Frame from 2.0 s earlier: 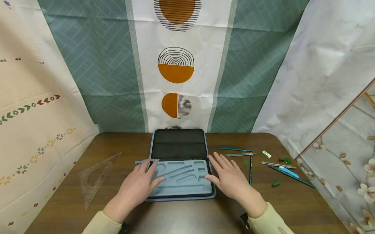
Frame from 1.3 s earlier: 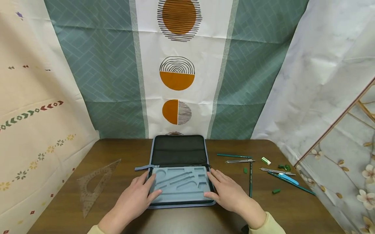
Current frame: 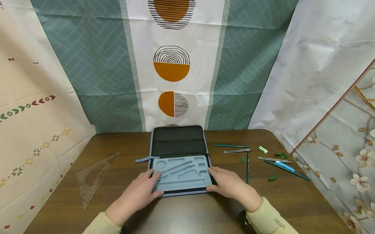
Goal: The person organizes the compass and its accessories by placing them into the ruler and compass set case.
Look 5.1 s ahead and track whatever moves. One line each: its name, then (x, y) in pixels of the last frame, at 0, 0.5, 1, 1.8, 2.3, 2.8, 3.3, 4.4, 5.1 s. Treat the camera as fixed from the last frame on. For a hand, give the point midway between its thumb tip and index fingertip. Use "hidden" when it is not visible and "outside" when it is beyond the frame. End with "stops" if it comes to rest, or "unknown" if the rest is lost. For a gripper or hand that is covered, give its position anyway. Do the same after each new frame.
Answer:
small roll of clear tape: (231, 176) (231, 176) (231, 176) (231, 176) (231, 176) (231, 177) (230, 176) (226, 175) (217, 171)
right hand: (206, 180) (206, 180) (206, 180) (224, 177) (227, 179) (228, 179) (228, 178) (223, 177) (213, 171)

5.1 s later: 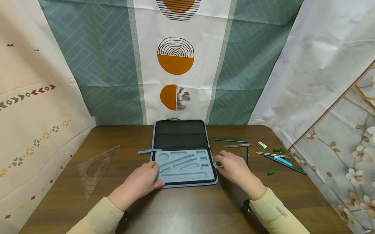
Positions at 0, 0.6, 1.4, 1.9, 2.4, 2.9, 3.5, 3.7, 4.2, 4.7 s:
small roll of clear tape: (219, 164) (203, 160) (185, 157) (177, 156) (168, 157) (163, 157) stops
right hand: (215, 165) (200, 162) (181, 158) (172, 157) (164, 157) (159, 158) stops

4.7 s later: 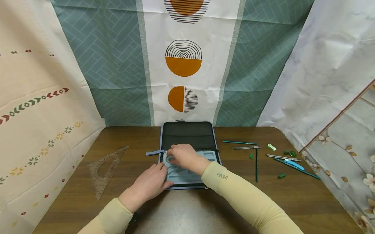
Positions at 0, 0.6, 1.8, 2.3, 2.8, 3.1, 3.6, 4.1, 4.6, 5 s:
right hand: (167, 161) (175, 155) (232, 151) (249, 157) (257, 161) (257, 162) (256, 164) (257, 164) (254, 165) (254, 166)

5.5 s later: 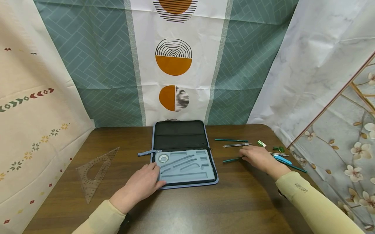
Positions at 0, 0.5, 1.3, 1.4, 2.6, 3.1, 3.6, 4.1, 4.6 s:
green pencil: (240, 158) (233, 155) (215, 157) (214, 157) (186, 173) (184, 178) stops
right hand: (241, 159) (235, 157) (217, 159) (215, 159) (190, 174) (186, 178) (185, 179) (185, 180) (190, 175)

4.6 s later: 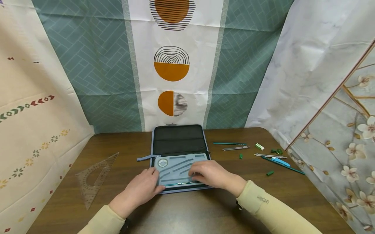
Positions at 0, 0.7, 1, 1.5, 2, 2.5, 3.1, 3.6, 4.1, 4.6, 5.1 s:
right hand: (189, 179) (211, 155) (218, 149) (225, 145) (228, 144) (229, 144) (231, 145) (231, 145) (232, 146) (233, 145) (229, 144)

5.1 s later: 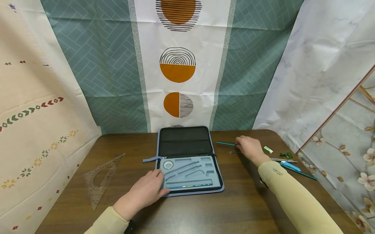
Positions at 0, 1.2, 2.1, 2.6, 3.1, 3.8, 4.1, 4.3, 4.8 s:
green pencil: (234, 144) (219, 151) (203, 164) (196, 168) (190, 177) (188, 183) stops
right hand: (236, 147) (222, 152) (207, 164) (200, 170) (194, 177) (191, 183) stops

